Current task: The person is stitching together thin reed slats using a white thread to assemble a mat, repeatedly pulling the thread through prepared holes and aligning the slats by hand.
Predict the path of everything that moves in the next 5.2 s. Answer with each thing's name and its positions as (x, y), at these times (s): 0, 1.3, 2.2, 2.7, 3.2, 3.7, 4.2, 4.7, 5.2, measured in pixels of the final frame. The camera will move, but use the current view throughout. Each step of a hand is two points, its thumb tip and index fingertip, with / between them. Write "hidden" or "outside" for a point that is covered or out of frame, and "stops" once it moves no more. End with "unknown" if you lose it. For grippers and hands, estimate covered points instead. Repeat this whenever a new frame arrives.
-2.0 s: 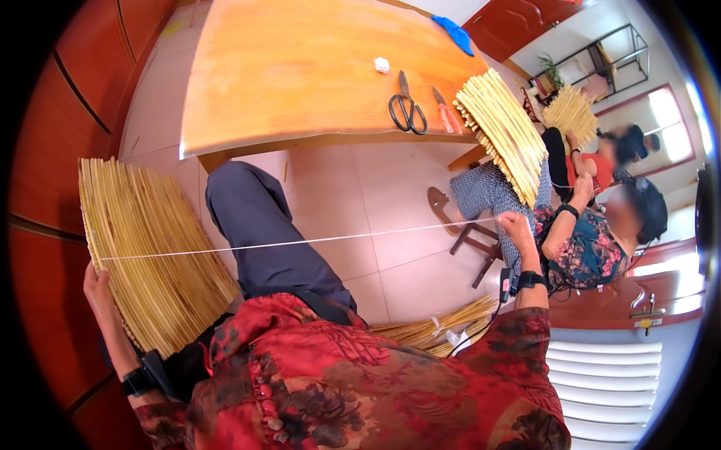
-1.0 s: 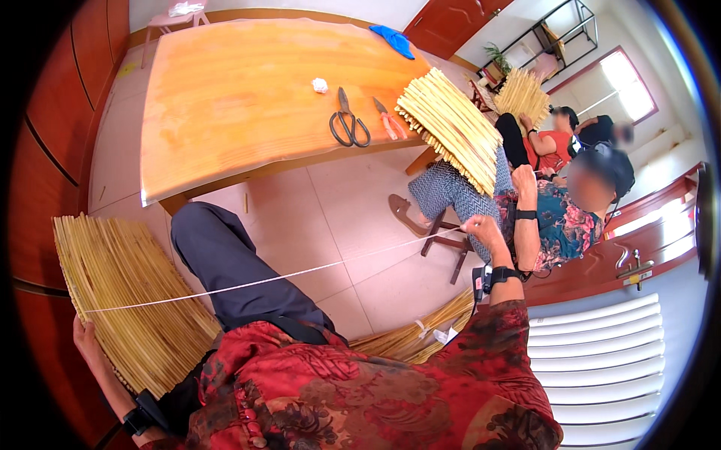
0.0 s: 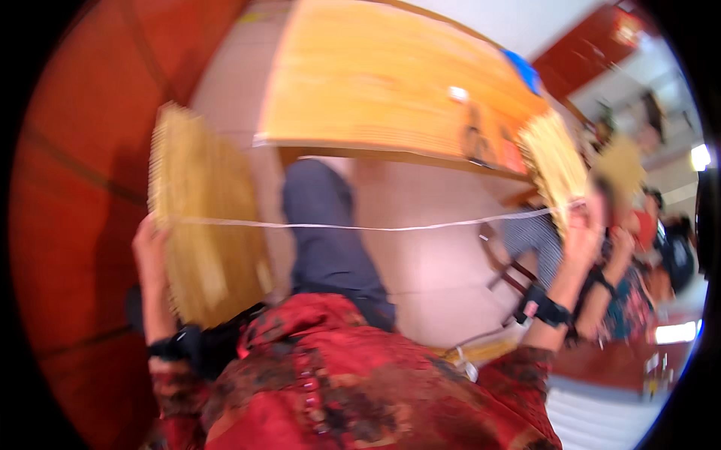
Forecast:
reed slat mat: (205, 219) (195, 206) (193, 209) (195, 211) (192, 220) (191, 217) (190, 217) (191, 214) (192, 211)
white thread: (372, 228) (290, 223) (307, 226) (293, 228) (292, 220) (286, 224) (303, 225) (322, 219) hidden
left hand: (165, 228)/(165, 212) (182, 261)/(161, 218) (179, 250)/(161, 224) (181, 254)/(163, 230) (177, 253)/(159, 230) stops
right hand: (588, 210)/(588, 197) (192, 234)/(185, 228) (194, 230)/(188, 226) (191, 239)/(192, 242) (184, 197)/(187, 196) (187, 241)/(176, 234) (189, 237)/(180, 234) (188, 235)/(181, 233) (191, 228)/(190, 230)

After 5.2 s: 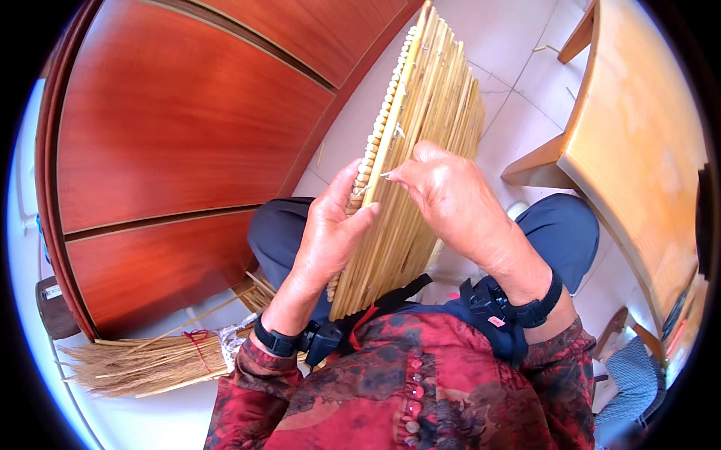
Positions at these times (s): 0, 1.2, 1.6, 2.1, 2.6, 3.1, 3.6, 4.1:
reed slat mat: (415, 157) (470, 207) (465, 202) (466, 205) (471, 199) (470, 205) (466, 204) (439, 199)
white thread: hidden (489, 269) (484, 268) (483, 269) (485, 268) (498, 269) (512, 270) (484, 328)
metal sewing needle: (386, 174) (469, 231) (465, 230) (465, 227) (464, 223) hidden hidden hidden
left hand: (379, 207)/(365, 161) (433, 252)/(441, 207) (430, 248)/(437, 205) (431, 248)/(442, 204) (429, 242)/(441, 201) (430, 244)/(444, 206) (417, 238)/(431, 201) (371, 261)/(388, 229)
right hand: (409, 185)/(404, 185) (492, 250)/(487, 237) (487, 251)/(479, 236) (484, 246)/(476, 233) (481, 241)/(474, 228) (465, 234)/(469, 228) (500, 204)/(488, 207) (483, 135)/(451, 170)

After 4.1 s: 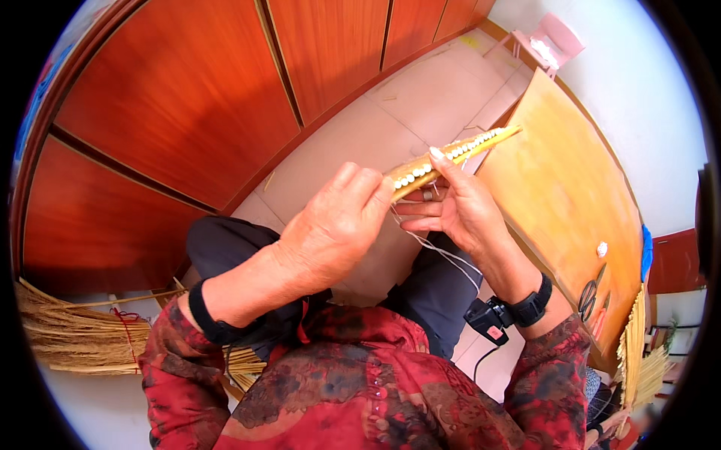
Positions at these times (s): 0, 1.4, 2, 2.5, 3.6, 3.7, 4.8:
reed slat mat: (411, 180) (483, 196) (494, 224) (506, 232) (561, 214) stops
white thread: (442, 252) (443, 312) (445, 310) (446, 308) (467, 264) (466, 259) (464, 321)
left hand: (366, 214)/(389, 183) (406, 289)/(431, 277) (415, 283)/(433, 274) (423, 282)/(447, 276) (453, 237)/(485, 238) (453, 236)/(486, 236) (456, 237)/(493, 238)
right hand: (438, 150)/(411, 177) (497, 321)/(494, 290) (468, 332)/(481, 294) (447, 294)/(456, 278) (469, 257)/(470, 248) (466, 253)/(468, 244) (491, 260)/(490, 248)

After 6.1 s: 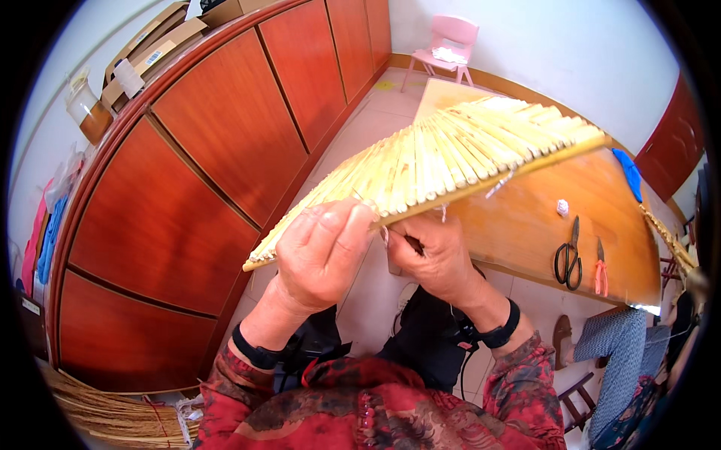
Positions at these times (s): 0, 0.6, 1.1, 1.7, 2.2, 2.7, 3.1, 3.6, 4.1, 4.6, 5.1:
reed slat mat: (428, 163) (393, 150) (304, 130) (279, 247) (300, 262) (299, 261) (301, 260) (297, 257) (298, 255) (298, 254) (314, 265)
white thread: (385, 235) (407, 283) (261, 211) (347, 297) (369, 294) (365, 271) (395, 296) (279, 262) (281, 262) (285, 262) (316, 278)
metal sewing needle: hidden hidden (286, 224) (255, 268) (287, 256) (284, 262) (281, 266) (285, 263) (286, 264) (288, 262) (318, 278)
left hand: (361, 230)/(367, 209) (322, 200)/(315, 177) (232, 195)/(220, 175) (244, 268)/(237, 253) (274, 270)/(269, 252) (267, 276)/(261, 260) (268, 279)/(261, 259) (270, 279)/(263, 258) (272, 278)/(263, 258) (275, 279)/(266, 256) (301, 294)/(295, 265)
right hand: (387, 244)/(388, 240) (452, 265)/(452, 264) (310, 239)/(313, 233) (259, 275)/(261, 271) (292, 252)/(293, 254) (297, 249)/(302, 249) (290, 271)/(289, 269) (297, 270)/(292, 263) (299, 268)/(293, 263) (303, 265)/(299, 263) (335, 280)/(325, 274)

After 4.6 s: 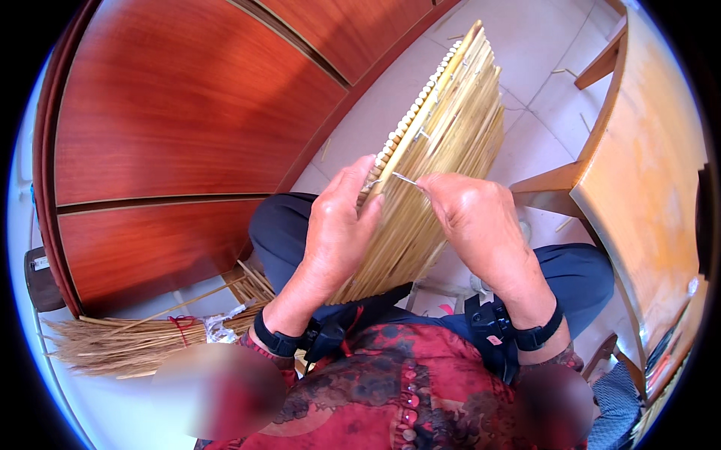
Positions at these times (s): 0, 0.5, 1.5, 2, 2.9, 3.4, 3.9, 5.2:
reed slat mat: (428, 166) (459, 209) (486, 224) (492, 224) (489, 226) (460, 232) (447, 197) (549, 204)
white thread: (406, 180) (452, 228) hidden hidden (514, 289) (504, 315) hidden hidden
metal sewing needle: (410, 181) (456, 230) (477, 250) (481, 248) hidden hidden hidden hidden
left hand: (378, 199)/(370, 157) (419, 244)/(428, 202) (443, 264)/(459, 231) (443, 260)/(463, 227) (451, 258)/(471, 227) (425, 282)/(447, 258) (420, 378)/(438, 388) (473, 333)/(483, 316)
right hand: (437, 196)/(428, 188) (484, 244)/(471, 228) (491, 265)/(489, 256) (493, 264)/(494, 254) (517, 221)/(508, 234) (503, 163)/(477, 191) (586, 341)/(575, 259) (557, 326)/(536, 296)

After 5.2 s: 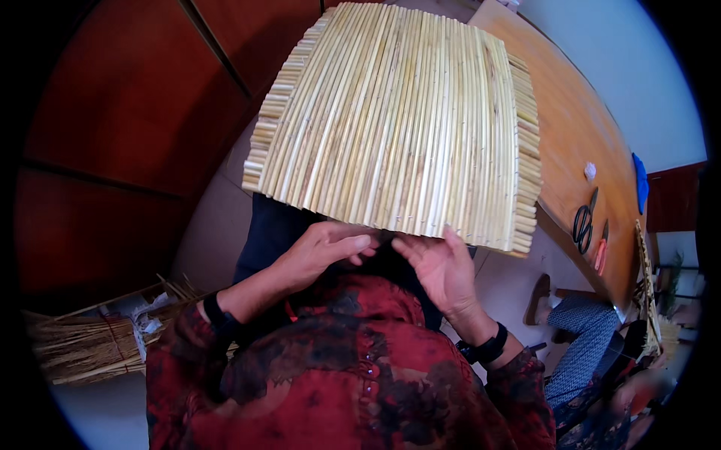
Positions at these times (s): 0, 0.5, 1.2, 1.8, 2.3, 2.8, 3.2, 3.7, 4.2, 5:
reed slat mat: (397, 126) (388, 121) (379, 117) (396, 117) (384, 107) (385, 102) (396, 103) (396, 103) (397, 107) (399, 101)
white thread: hidden hidden (374, 192) (408, 170) (428, 157) (392, 213) (381, 200) (461, 52) (454, 183) (484, 165)
left hand: (366, 241)/(374, 236) (379, 216)/(384, 211) (382, 212)/(385, 202) (387, 207)/(391, 190) (388, 215)/(389, 189) (388, 215)/(390, 191) (388, 214)/(391, 194) (382, 215)/(385, 197) (375, 216)/(381, 192) (380, 214)/(386, 190)
right hand: (447, 226)/(419, 212) (419, 245)/(429, 240) (397, 175)/(398, 170) unknown

